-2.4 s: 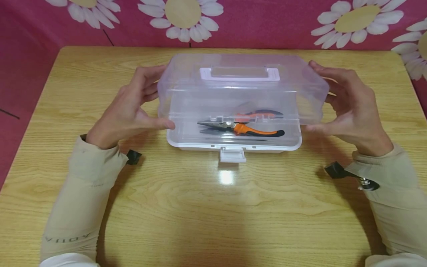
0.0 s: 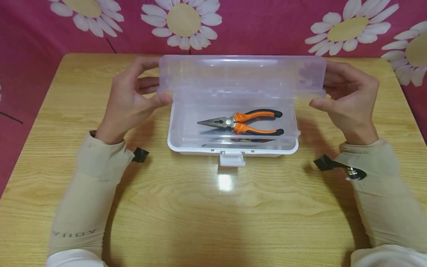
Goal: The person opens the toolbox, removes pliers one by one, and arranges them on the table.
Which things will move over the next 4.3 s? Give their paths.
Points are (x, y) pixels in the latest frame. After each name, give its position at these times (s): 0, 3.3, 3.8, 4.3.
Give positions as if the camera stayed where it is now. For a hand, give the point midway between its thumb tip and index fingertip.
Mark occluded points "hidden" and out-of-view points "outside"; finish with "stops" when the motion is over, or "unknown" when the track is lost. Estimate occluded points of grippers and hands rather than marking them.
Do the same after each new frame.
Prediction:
translucent plastic toolbox with hinged lid: (239, 88) (240, 81) (240, 79) (241, 78)
left hand: (175, 82) (173, 62) (164, 57) (159, 53)
right hand: (310, 84) (319, 65) (324, 59) unknown

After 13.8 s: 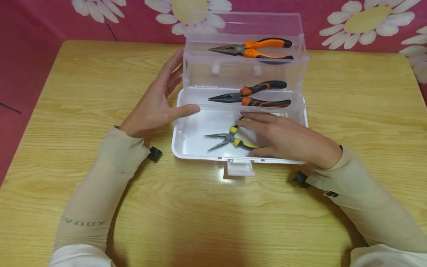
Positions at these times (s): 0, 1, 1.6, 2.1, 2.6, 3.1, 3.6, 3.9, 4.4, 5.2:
yellow and black needle-nose pliers: (235, 136) (235, 136) (236, 136) (238, 135) (240, 135) (240, 136) (244, 134) (247, 130) (261, 112) (290, 91)
right hand: (243, 140) (246, 141) (246, 141) (248, 141) (248, 141) (248, 138) (255, 136) (258, 132) (270, 112) (298, 98)

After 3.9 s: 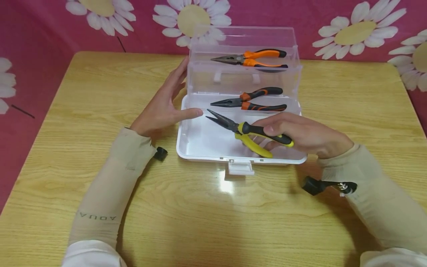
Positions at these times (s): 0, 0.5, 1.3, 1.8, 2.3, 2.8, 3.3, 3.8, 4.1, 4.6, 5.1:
yellow and black needle-nose pliers: (246, 132) (259, 114) (284, 95) (301, 81) (323, 71) (341, 62) (343, 64) (345, 68) (343, 70) (338, 73) (334, 82)
right hand: (256, 134) (267, 115) (293, 101) (309, 91) (327, 82) (341, 73) (343, 72) (346, 78) (341, 79) (335, 82) (330, 89)

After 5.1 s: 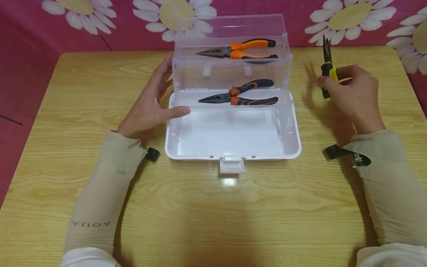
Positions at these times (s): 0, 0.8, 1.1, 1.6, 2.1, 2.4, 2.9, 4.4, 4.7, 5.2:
yellow and black needle-nose pliers: (329, 71) (321, 83) (319, 85) (317, 87) (315, 88) (318, 89) (317, 88) hidden hidden hidden
right hand: (325, 78) (320, 91) (318, 94) (315, 98) (314, 105) (317, 103) (322, 90) (254, 93) (248, 97) (243, 100)

